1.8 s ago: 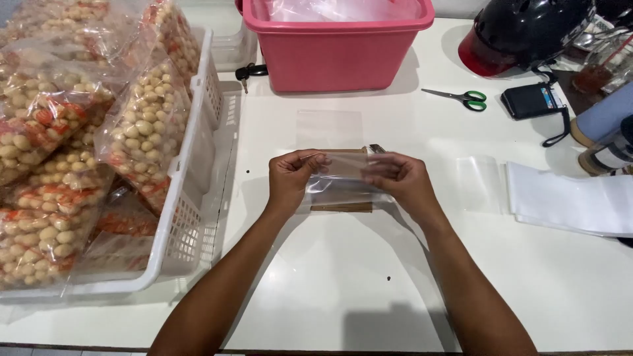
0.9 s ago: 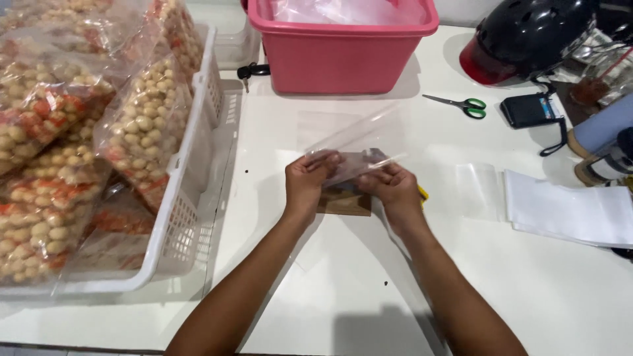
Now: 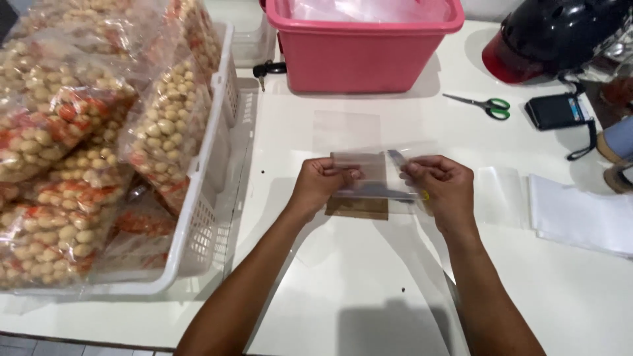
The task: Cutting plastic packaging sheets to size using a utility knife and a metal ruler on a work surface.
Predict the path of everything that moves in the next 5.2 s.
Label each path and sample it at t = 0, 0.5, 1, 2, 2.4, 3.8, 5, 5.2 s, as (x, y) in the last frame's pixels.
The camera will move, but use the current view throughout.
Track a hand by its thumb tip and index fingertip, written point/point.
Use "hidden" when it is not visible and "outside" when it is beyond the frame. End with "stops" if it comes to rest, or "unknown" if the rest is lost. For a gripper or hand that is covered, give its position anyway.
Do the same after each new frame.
yellow utility knife: (411, 177) (411, 177) (411, 177) (429, 158) (431, 156) (407, 159) (437, 144) (438, 148)
metal ruler: (377, 193) (368, 185) (367, 187) (376, 209) (378, 232) (379, 237) (369, 234) (369, 234)
clear plastic sheet: (384, 175) outside outside hidden hidden hidden hidden hidden
clear plastic sheet: hidden hidden hidden (456, 196) (443, 195) (404, 190) (381, 189) (378, 189)
left hand: (361, 175)/(358, 164) (340, 167)/(339, 162) (356, 194)/(348, 175) (360, 209)/(363, 189) (357, 223)/(362, 189) (370, 217)/(367, 188) (334, 196)/(337, 184) (333, 197)/(336, 183)
right hand: (406, 165)/(411, 159) outside outside (429, 167)/(430, 157) (401, 195)/(406, 183) (391, 210)/(392, 175) (414, 189)/(428, 164) (387, 211)/(390, 207)

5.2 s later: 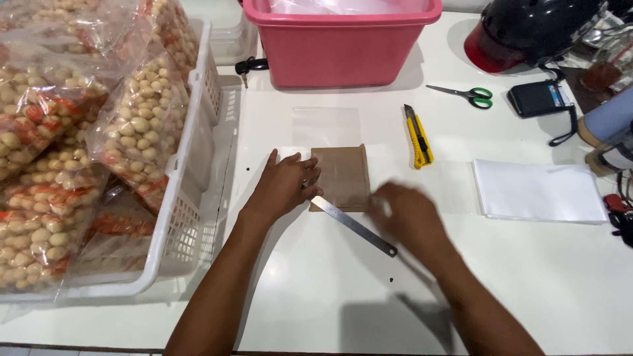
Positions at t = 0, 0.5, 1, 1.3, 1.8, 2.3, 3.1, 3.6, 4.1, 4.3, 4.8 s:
yellow utility knife: (418, 136) (418, 136) (418, 136) (418, 136) (418, 136) (418, 136) (418, 136) (418, 136) (412, 134) (413, 123) (380, 174)
metal ruler: (354, 225) (357, 232) (389, 236) (400, 184) (381, 184) (360, 193) stops
left hand: (317, 191)/(320, 176) (312, 186)/(315, 172) (307, 189)/(309, 172) (312, 189)/(308, 174) (308, 192)/(310, 170) (319, 180)/(311, 171) (359, 182)/(359, 163) (358, 192)/(357, 169) (361, 206)/(355, 169) (361, 207)/(355, 170) (364, 211)/(356, 171)
right hand: (370, 202)/(373, 198) (369, 245)/(380, 244) (405, 252)/(404, 246) (408, 206)/(408, 199) (379, 204)/(390, 153) (360, 204)/(364, 181) (361, 205)/(366, 184) (369, 193)/(371, 171) (407, 143)/(421, 122) (409, 138)/(418, 122) (382, 188)/(382, 167)

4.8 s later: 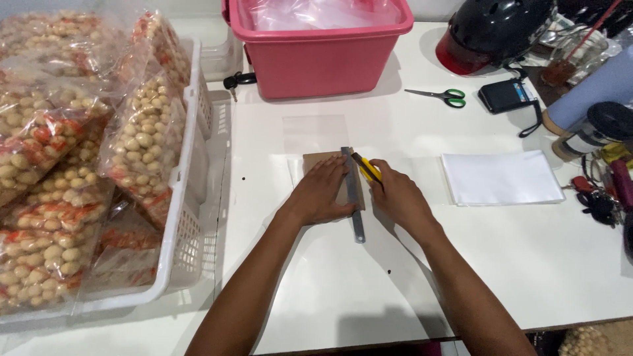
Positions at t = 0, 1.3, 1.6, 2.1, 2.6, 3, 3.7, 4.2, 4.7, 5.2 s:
yellow utility knife: (371, 172) (374, 219) (390, 208) (371, 168) (368, 168) (367, 167) (366, 166) stops
right hand: (374, 185)/(371, 167) (380, 235)/(374, 220) (392, 220)/(388, 204) (373, 177)/(371, 160) (368, 177)/(367, 163) (370, 177)/(366, 162) (370, 174)/(369, 162) (369, 176)/(366, 162) (365, 171)/(360, 161) (369, 171)/(363, 165)

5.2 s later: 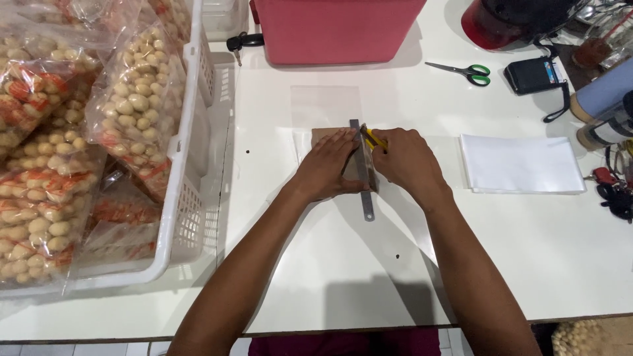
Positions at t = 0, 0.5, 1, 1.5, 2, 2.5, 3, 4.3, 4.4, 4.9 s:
yellow utility knife: (378, 141) (380, 142) (396, 214) (415, 115) (423, 110) (407, 102) (414, 97) (414, 123) (414, 123) (423, 125)
left hand: (370, 190)/(357, 145) (369, 188)/(358, 144) (369, 189)/(357, 144) (368, 188)/(356, 144) (365, 191)/(356, 146) (367, 192)/(357, 145) (361, 188)/(351, 144) (367, 191)/(345, 137) stops
right hand: (384, 149)/(377, 143) (383, 152)/(377, 137) (404, 224)/(386, 205) (372, 148)/(404, 122) (382, 148)/(410, 118) (361, 141)/(396, 109) (374, 135)/(401, 104) (375, 175)/(402, 128) (376, 176)/(403, 129) (385, 176)/(411, 133)

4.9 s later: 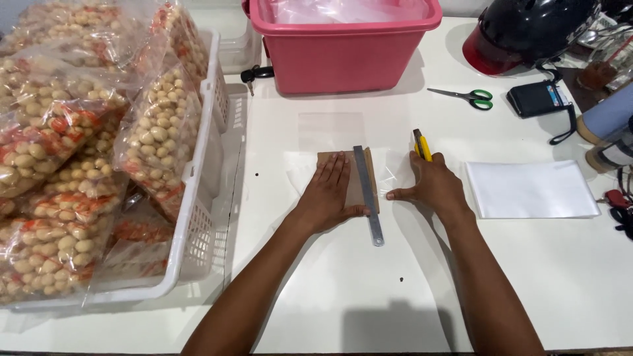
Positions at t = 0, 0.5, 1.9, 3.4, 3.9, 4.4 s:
yellow utility knife: (424, 149) (433, 148) (410, 154) stops
left hand: (372, 211)/(348, 162) (374, 215)/(346, 166) (343, 164)/(347, 152) (372, 202)/(343, 161) (373, 204)/(358, 167) (373, 209)/(352, 159)
right hand: (388, 198)/(413, 157) (391, 192)/(419, 154) (372, 172)/(372, 151) (422, 155)/(416, 152) (384, 172)/(380, 164) (372, 166)/(370, 167)

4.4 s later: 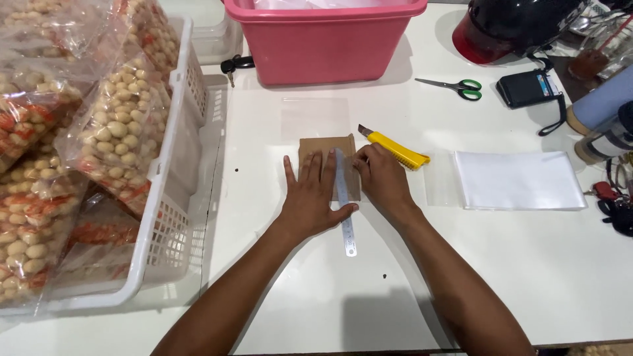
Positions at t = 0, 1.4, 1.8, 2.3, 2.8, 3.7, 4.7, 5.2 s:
clear plastic sheet: (342, 180) (339, 189) (336, 191) (336, 187) (337, 186) (344, 176) (345, 170) (345, 160)
left hand: (357, 204)/(335, 153) (334, 177)/(332, 174) (332, 172)/(328, 170) (329, 167)/(327, 169) (326, 166)/(326, 169) (337, 173)/(329, 160) (322, 157)/(319, 158) (312, 151)/(314, 152)
right hand: (356, 160)/(354, 161) (365, 166)/(362, 164) (384, 157)/(383, 173) (367, 176)/(367, 151) (394, 191)/(389, 180) (367, 179)/(364, 170) (378, 160)/(383, 153) (384, 153)/(387, 151)

